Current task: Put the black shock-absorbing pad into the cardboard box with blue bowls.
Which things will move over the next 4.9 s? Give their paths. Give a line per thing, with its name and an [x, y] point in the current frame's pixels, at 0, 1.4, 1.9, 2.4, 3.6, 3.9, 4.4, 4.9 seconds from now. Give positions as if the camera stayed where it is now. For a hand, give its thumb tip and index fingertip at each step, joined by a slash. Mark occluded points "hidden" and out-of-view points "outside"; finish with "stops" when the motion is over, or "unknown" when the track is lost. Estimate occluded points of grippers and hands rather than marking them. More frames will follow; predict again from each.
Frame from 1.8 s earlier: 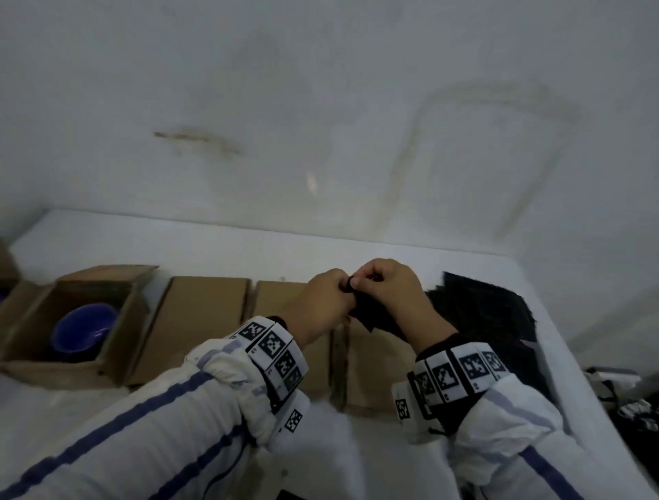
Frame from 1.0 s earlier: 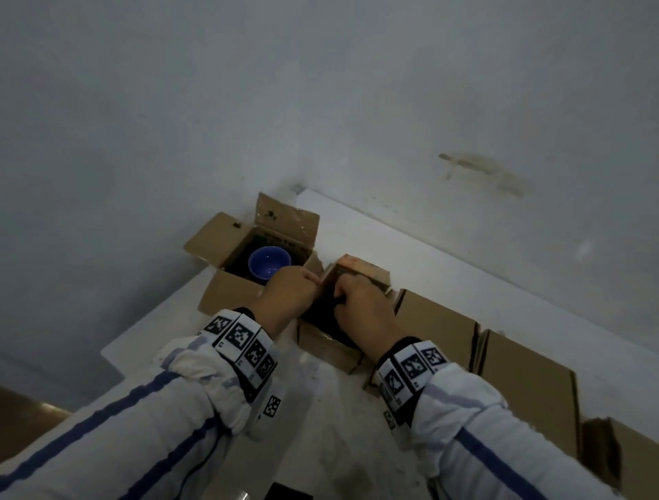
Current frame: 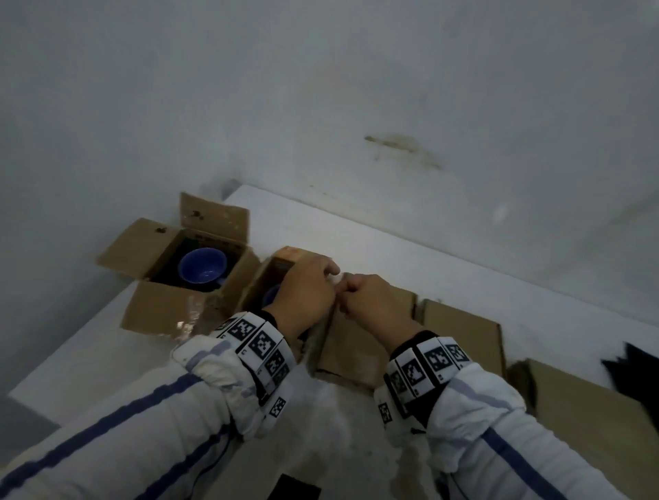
small black shock-absorbing pad: hidden outside [549, 349] [320, 272] [270, 276] hidden hidden hidden
left hand: [326, 279]/[338, 272] outside [525, 313]/[529, 310] [319, 269]/[324, 253] [247, 272]/[261, 262] [332, 268]/[342, 258] [543, 359]/[552, 353] [610, 399]/[613, 396]
right hand: [343, 293]/[328, 295] outside [533, 315]/[543, 320] [327, 269]/[314, 244] [281, 279]/[268, 272] [349, 280]/[336, 275] [584, 369]/[562, 361] outside

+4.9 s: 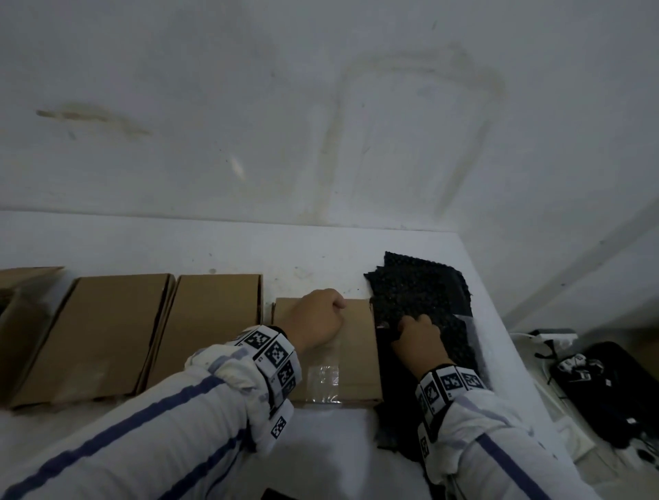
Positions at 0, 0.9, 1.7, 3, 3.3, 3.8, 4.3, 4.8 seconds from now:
small black shock-absorbing pad: [414, 304] [215, 285] outside hidden hidden hidden hidden hidden
small black shock-absorbing pad: hidden hidden hidden hidden [408, 305] [408, 305] [415, 309] [364, 307]
left hand: [334, 308]/[344, 304] [217, 266]/[227, 253] outside outside/[4, 273] [175, 296]/[186, 281] [336, 311]/[344, 286] [358, 316]/[366, 301] [348, 288]/[349, 291]
right hand: [398, 336]/[403, 328] [234, 287]/[226, 253] outside [29, 294]/[25, 292] [189, 294]/[182, 297] [383, 307]/[374, 306] [405, 340]/[402, 342] [343, 275]/[354, 291]

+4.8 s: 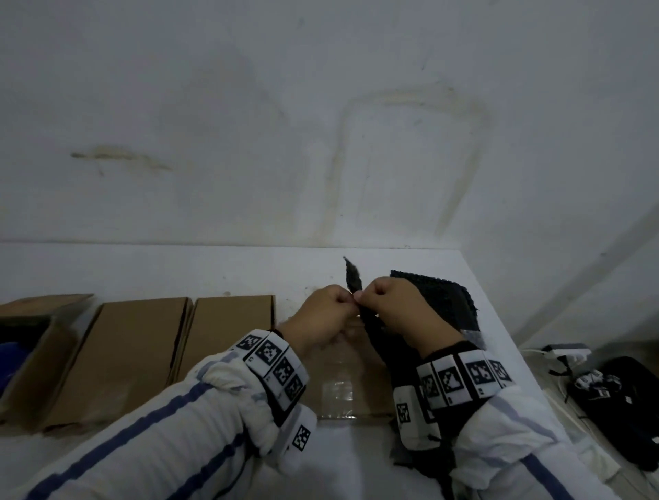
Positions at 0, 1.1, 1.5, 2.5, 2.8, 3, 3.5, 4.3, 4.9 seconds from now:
small black shock-absorbing pad: [375, 322] outside outside outside outside outside hidden hidden hidden
textured black shock-absorbing pad: hidden hidden hidden hidden [412, 337] [412, 337] [424, 324] [403, 349] [262, 321]
left hand: [359, 304]/[360, 307] outside outside outside/[11, 334] [181, 317]/[189, 320] [273, 320]/[280, 319] [362, 334]/[367, 330] [388, 299]/[384, 314] [220, 260]/[235, 269]
right hand: [353, 293]/[364, 307] outside outside [41, 336]/[40, 342] [212, 315]/[206, 320] [305, 315]/[295, 319] [397, 356]/[412, 348] [390, 309]/[404, 325] [288, 294]/[293, 281]

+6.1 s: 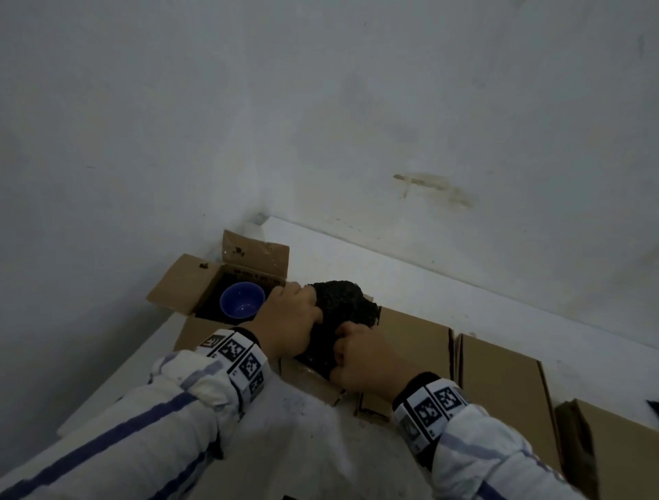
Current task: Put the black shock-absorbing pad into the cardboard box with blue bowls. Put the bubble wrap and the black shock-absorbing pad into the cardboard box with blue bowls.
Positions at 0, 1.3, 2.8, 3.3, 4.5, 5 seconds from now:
textured black shock-absorbing pad: [335, 318] [331, 338] hidden hidden hidden [328, 340]
clear bubble wrap sheet: hidden hidden outside outside [358, 333] [342, 331]
left hand: [309, 326]/[322, 314] [317, 343]/[333, 311] outside outside [328, 259]/[344, 269] [309, 269]/[292, 249]
right hand: [331, 369]/[351, 372] [328, 368]/[334, 320] outside outside [380, 333]/[390, 324] [386, 312]/[380, 293]

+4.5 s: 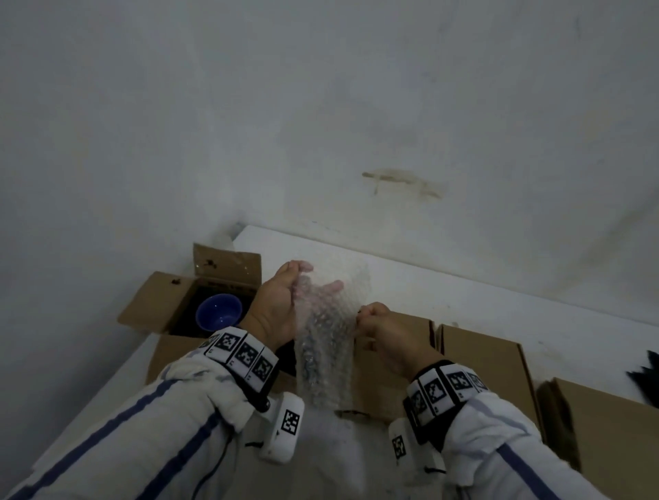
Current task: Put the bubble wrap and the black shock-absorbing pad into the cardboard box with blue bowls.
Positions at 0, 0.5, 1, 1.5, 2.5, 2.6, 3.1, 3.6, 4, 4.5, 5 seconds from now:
clear bubble wrap sheet: [327, 335] [321, 335] [325, 323] [309, 340] [307, 343] [308, 345] [306, 340] [306, 336] [312, 343] [302, 341] [302, 341]
left hand: [296, 263]/[311, 272] [280, 275]/[263, 256] [294, 280]/[279, 289] [289, 307]/[279, 277] [298, 353]/[307, 326] [295, 351]/[307, 322] [295, 352]/[314, 313] [296, 364]/[309, 316] [299, 352]/[304, 313] [491, 372]/[490, 376] outside
right hand: [355, 332]/[363, 322] [362, 311]/[355, 292] [365, 279]/[363, 286] [354, 312]/[346, 311] [310, 358]/[312, 325] [309, 359]/[314, 324] [315, 350]/[324, 336] [294, 364]/[311, 331] [319, 336]/[324, 337] [501, 372]/[496, 378] outside

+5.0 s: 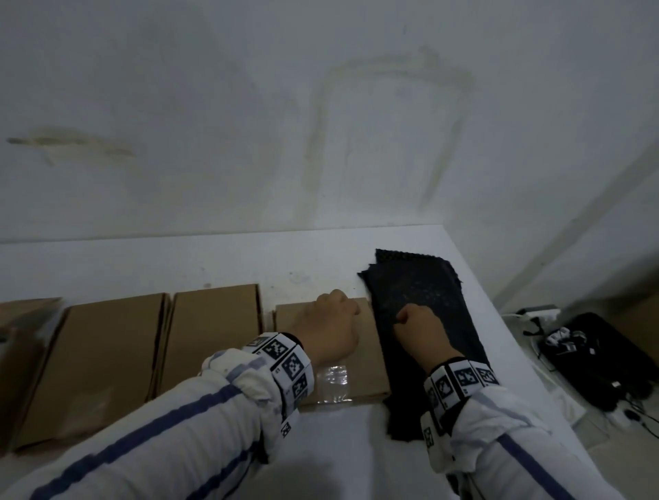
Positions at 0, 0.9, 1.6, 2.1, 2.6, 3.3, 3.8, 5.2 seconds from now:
large black shock-absorbing pad: [424, 320] [408, 314] [319, 283] [141, 269] outside outside outside outside
left hand: [348, 326]/[357, 307] [383, 298]/[382, 311] [286, 279]/[286, 279] [116, 349]/[124, 306] outside outside outside outside
right hand: [398, 323]/[398, 320] [382, 309]/[389, 319] [350, 267]/[336, 264] [182, 234]/[165, 228] outside outside outside outside

